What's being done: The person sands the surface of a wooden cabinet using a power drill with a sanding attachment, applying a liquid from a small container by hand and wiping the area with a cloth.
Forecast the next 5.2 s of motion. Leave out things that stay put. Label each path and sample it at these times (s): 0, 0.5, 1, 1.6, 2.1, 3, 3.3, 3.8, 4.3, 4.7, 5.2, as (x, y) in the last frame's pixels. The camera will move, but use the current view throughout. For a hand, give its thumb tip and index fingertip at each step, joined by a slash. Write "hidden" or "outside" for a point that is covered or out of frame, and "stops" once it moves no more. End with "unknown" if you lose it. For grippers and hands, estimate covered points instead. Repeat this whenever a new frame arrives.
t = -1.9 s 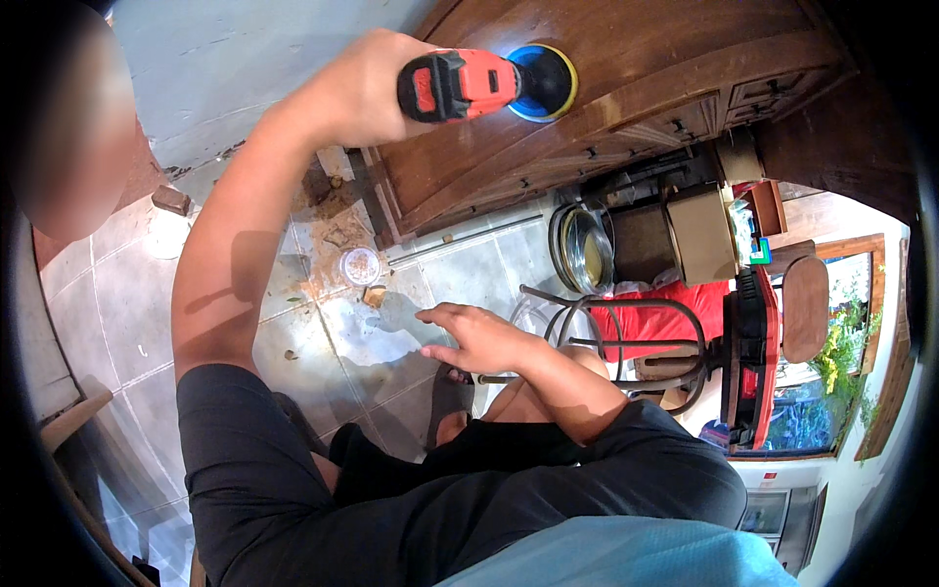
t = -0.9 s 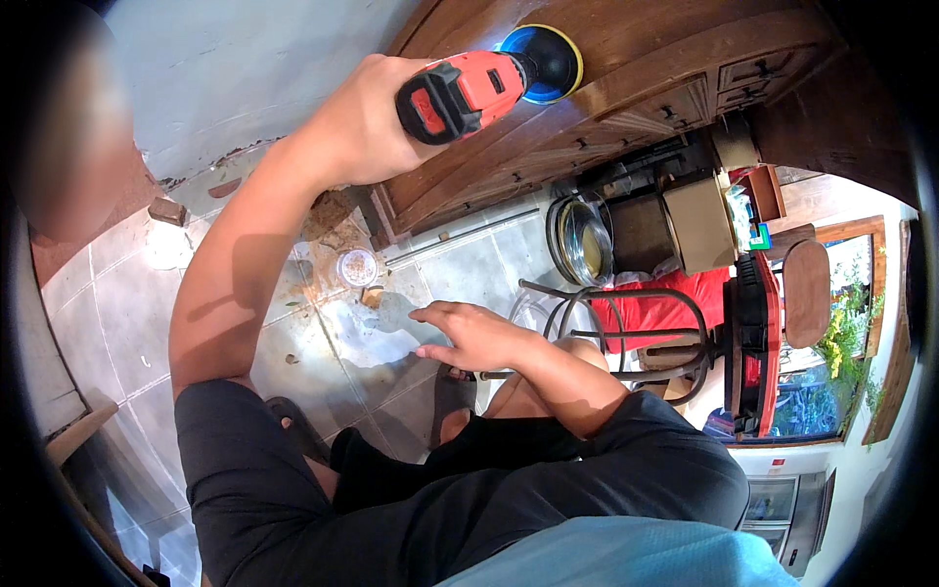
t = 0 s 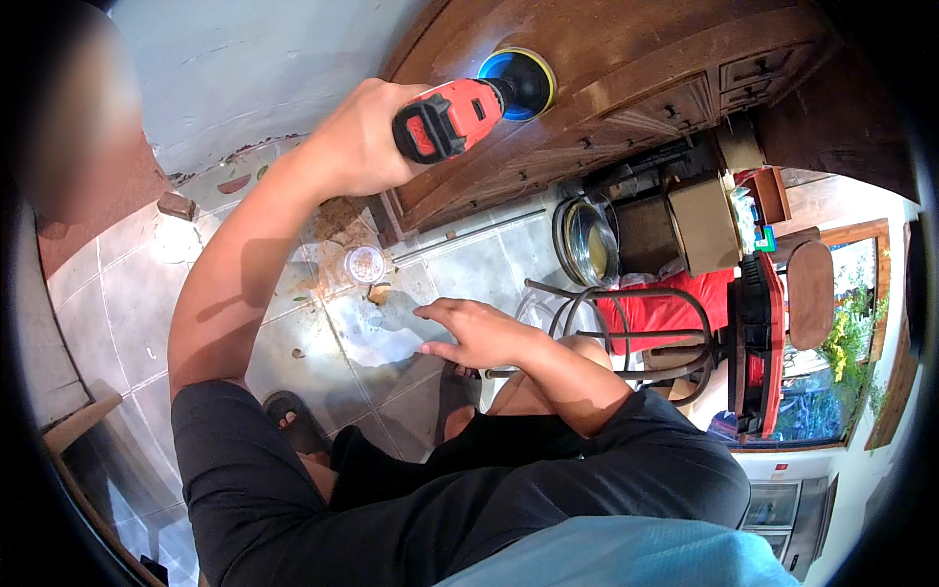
red and black cordless drill with sanding pad: (462, 113) (450, 124) (412, 161) (467, 81) outside outside outside outside outside outside outside
left hand: (435, 152)/(440, 122) (425, 162)/(435, 128) (394, 189)/(399, 165) (437, 124)/(443, 86) outside outside outside outside outside outside outside
right hand: (426, 349)/(420, 312) (428, 348)/(422, 311) (428, 350)/(423, 311) (438, 351)/(431, 313) (437, 334)/(434, 303) (398, 309)/(393, 286) (403, 300)/(405, 275) stops

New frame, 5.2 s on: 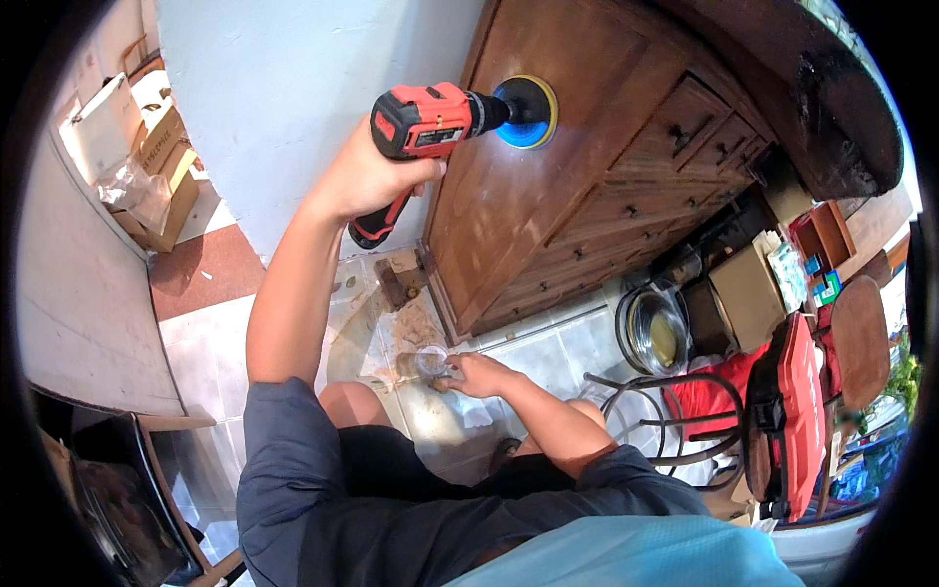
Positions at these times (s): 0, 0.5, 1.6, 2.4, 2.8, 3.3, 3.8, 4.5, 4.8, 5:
red and black cordless drill with sanding pad: (434, 122) (428, 125) (454, 131) (466, 140) (466, 119) (438, 125) (437, 125) (426, 160) (381, 242) (346, 278)
left hand: (435, 163)/(431, 146) (436, 166)/(434, 147) (453, 182)/(456, 148) (457, 190)/(456, 161) (462, 170)/(459, 138) (454, 179)/(453, 155) (458, 177)/(456, 159) (429, 216)/(430, 188) (390, 281)/(390, 268) (358, 315)/(360, 288)
right hand: (443, 386)/(451, 370) (448, 389)/(453, 368) (448, 386)/(455, 368) (447, 384)/(454, 368) (448, 384)/(443, 361) (446, 332)/(442, 313) (441, 356)/(440, 335) (439, 362)/(440, 346) (466, 375)/(467, 358) (500, 348)/(504, 337)

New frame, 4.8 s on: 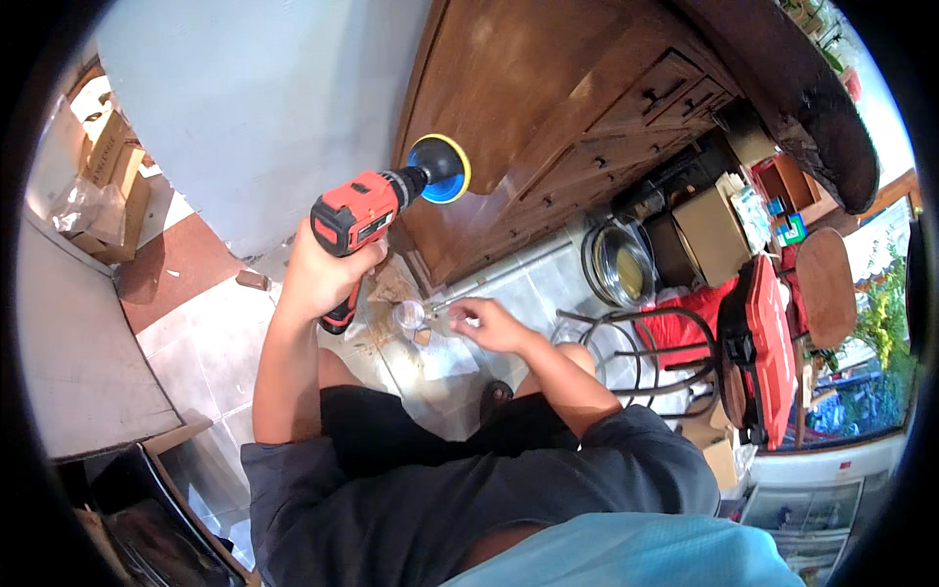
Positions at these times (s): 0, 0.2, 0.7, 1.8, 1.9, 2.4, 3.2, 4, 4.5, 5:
red and black cordless drill with sanding pad: (364, 210) (328, 249) (344, 130) (381, 36) (377, 41) (371, 69) (373, 50) (384, 127) (375, 92) (372, 91)
left hand: (378, 247)/(377, 235) (346, 285)/(344, 257) (359, 150)/(365, 136) (394, 62)/(397, 64) (393, 65)/(396, 65) (382, 93)/(388, 90) (382, 74)/(390, 70) (391, 157)/(399, 143) (385, 109)/(392, 107) (385, 111)/(391, 106)
right hand: (451, 325)/(450, 308) (483, 295)/(485, 284) (362, 215)/(366, 199) (380, 194)/(371, 197) (382, 194)/(372, 197) (363, 221)/(364, 206) (359, 233)/(362, 213) (363, 215)/(366, 197) (361, 162)/(368, 147) (364, 156)/(363, 146)

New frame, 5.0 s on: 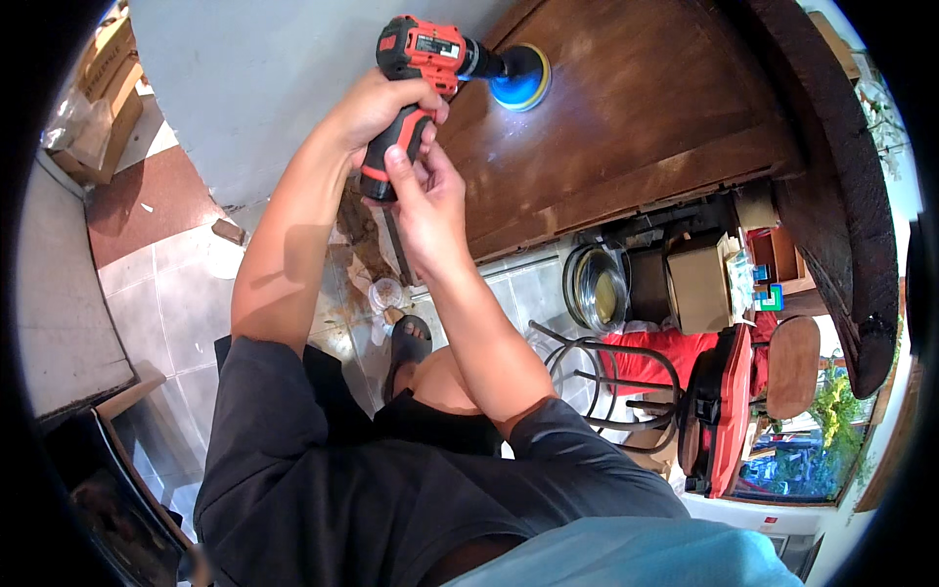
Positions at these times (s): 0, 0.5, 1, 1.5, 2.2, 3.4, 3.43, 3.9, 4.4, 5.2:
red and black cordless drill with sanding pad: (427, 69) (415, 71) (422, 71) (431, 52) (412, 66) (407, 102) (407, 107) (407, 86) stops
left hand: (436, 96)/(441, 91) (426, 98)/(429, 96) (437, 102)/(436, 102) (448, 90)/(448, 92) (429, 89)/(435, 88) (415, 125)/(424, 120) (417, 131)/(424, 126) (423, 108)/(430, 107) stops
right hand: (401, 143)/(397, 128) (389, 147)/(390, 135) (401, 155)/(402, 136) (409, 156)/(425, 128) (389, 164)/(388, 143) (383, 177)/(380, 175) (382, 177)/(377, 179) (389, 154)/(377, 169) (367, 140)/(359, 155) (376, 143)/(363, 159)

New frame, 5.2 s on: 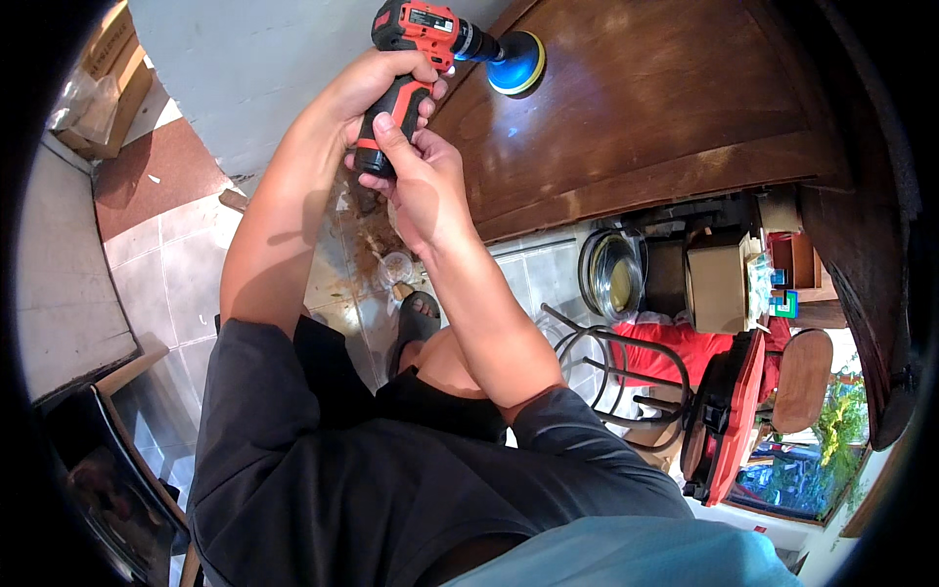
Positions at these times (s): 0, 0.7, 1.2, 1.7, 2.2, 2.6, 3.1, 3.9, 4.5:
red and black cordless drill with sanding pad: (423, 47) (411, 94) (457, 54) (456, 56) (469, 70) (469, 70) (468, 90) (471, 111) (472, 120)
left hand: (433, 73)/(443, 70) (422, 120)/(431, 106) (459, 101)/(467, 87) (459, 101)/(463, 95) (470, 119)/(474, 109) (469, 126)/(473, 115) (465, 147)/(469, 132) (462, 166)/(465, 150) (459, 175)/(459, 167)
right hand: (386, 112)/(372, 129) (376, 155)/(366, 167) (381, 149)/(389, 143) (385, 143)/(376, 151) (382, 172)/(394, 145) (378, 176)/(404, 140) (373, 207)/(399, 168) (367, 233)/(391, 179) (367, 237)/(390, 185)

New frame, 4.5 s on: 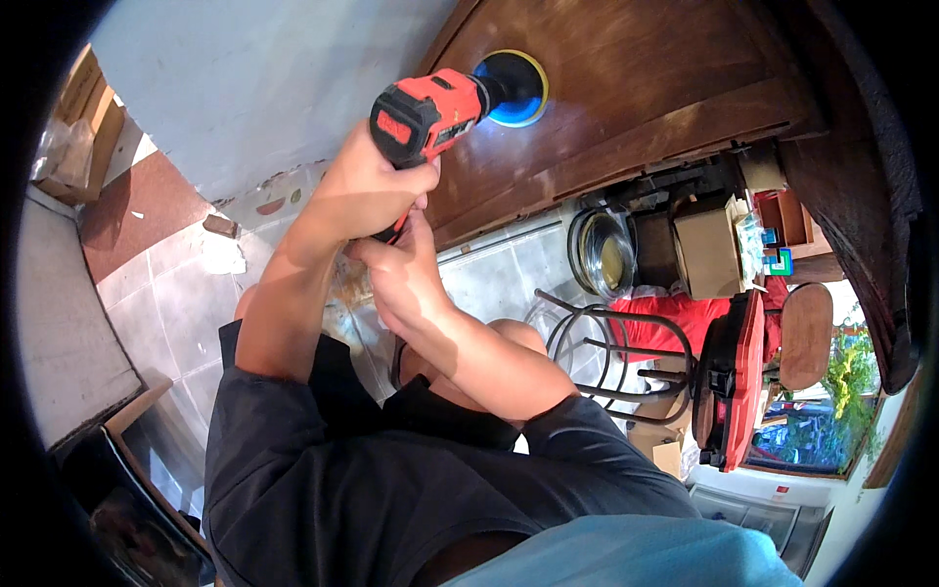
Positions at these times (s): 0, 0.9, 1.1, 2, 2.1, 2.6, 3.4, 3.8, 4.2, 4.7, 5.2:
red and black cordless drill with sanding pad: (436, 114) (451, 123) (446, 126) (475, 124) (474, 135) (474, 140) (496, 104) (571, 55) (568, 41) (540, 50) (492, 27)
left hand: (429, 170)/(428, 163) (438, 166)/(437, 157) (434, 178)/(433, 170) (466, 197)/(465, 173) (463, 192)/(460, 173) (456, 195)/(448, 178) (486, 169)/(477, 150) (551, 121)/(538, 105) (547, 128)/(532, 115) (528, 123)/(517, 109) (484, 99)/(474, 94)
right hand: (347, 243)/(364, 190) (348, 235)/(364, 187) (349, 237)/(367, 191) (371, 233)/(401, 177) (370, 233)/(393, 181) (370, 227)/(394, 185) (378, 213)/(414, 164) (376, 208)/(440, 121) (377, 203)/(440, 131) (371, 196)/(429, 129) (361, 188)/(402, 129)

